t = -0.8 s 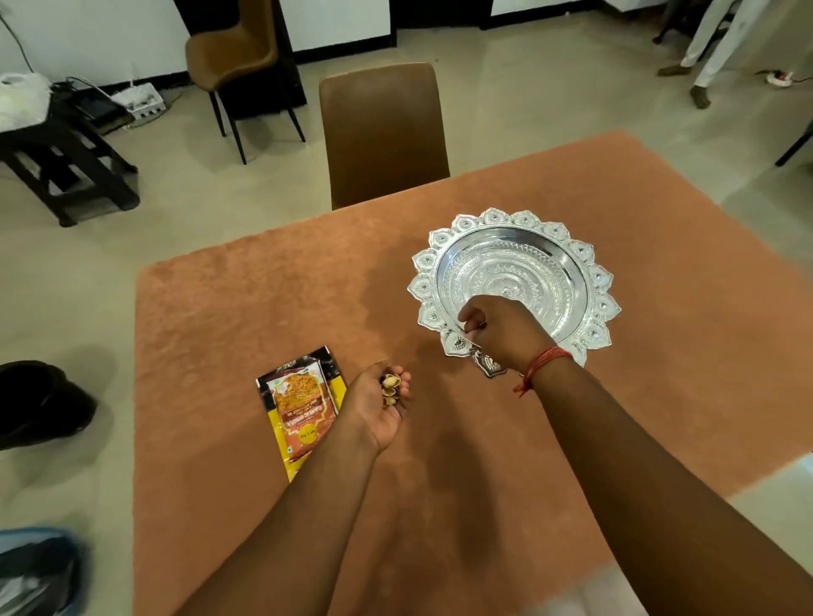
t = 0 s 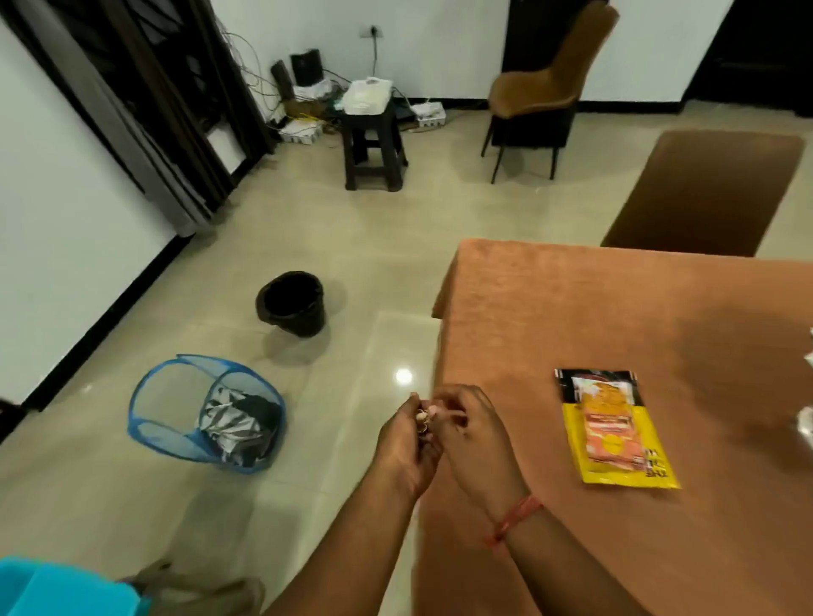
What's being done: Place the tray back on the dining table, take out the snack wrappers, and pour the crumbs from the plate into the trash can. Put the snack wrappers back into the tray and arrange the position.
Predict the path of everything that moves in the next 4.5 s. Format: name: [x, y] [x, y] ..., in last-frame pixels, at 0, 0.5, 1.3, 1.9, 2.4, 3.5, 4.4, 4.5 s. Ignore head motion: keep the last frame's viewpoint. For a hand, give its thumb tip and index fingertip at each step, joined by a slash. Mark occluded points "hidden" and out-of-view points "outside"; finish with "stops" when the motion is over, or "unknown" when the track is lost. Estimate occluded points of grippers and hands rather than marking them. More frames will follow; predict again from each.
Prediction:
handful of nut crumbs: [423, 422] [122, 405] [225, 249] [272, 273] [287, 270] hidden hidden hidden
left hand: [424, 399]/[438, 408] [131, 388]/[154, 392] [225, 251]/[230, 248] [271, 278]/[272, 275] [277, 273]/[280, 283] [387, 181]/[403, 169] [532, 447]/[572, 408] [542, 463]/[582, 424]
right hand: [435, 409]/[428, 400] [139, 377]/[114, 388] [250, 228]/[239, 240] [290, 267]/[287, 270] [294, 268]/[292, 266] [398, 194]/[427, 193] [540, 488]/[621, 519] [552, 504]/[635, 539]

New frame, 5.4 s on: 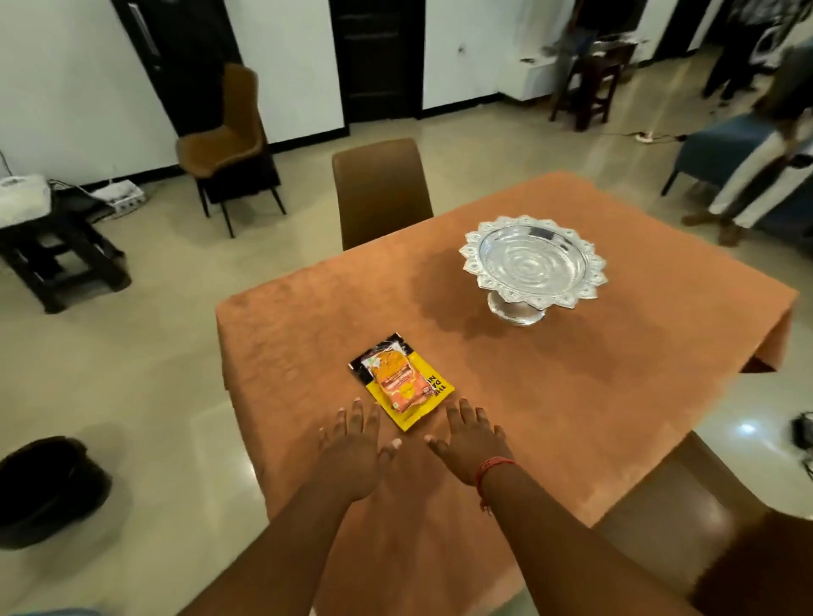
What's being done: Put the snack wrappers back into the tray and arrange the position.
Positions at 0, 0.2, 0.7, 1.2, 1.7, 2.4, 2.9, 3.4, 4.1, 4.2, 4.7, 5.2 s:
small orange snack packet: [396, 375] [396, 375] [394, 376] [399, 342] [496, 253] [513, 263] [512, 255] stops
yellow and black almond packet: [403, 382] [403, 382] [403, 382] [403, 382] [403, 382] [403, 382] [403, 382] [394, 354] [551, 238] [561, 239] [553, 254] [552, 253]
left hand: [400, 433]/[373, 401] [386, 423]/[363, 400] [388, 391]/[387, 383] [403, 348]/[402, 335] [506, 256]/[508, 250] [443, 287]/[447, 282] [370, 407]/[367, 411] [371, 378]/[374, 372] [535, 254]/[542, 247] [546, 253]/[551, 249] [541, 259]/[546, 255] [513, 269]/[509, 254]
right hand: [428, 432]/[450, 398] [420, 420]/[441, 391] [413, 378]/[418, 372] [421, 345]/[407, 337] [515, 258]/[502, 252] [533, 250]/[531, 235] [432, 376]/[424, 364] [427, 360]/[414, 341] [580, 250]/[575, 236] [590, 249]/[582, 235] [582, 259]/[581, 257] [563, 265]/[572, 247]

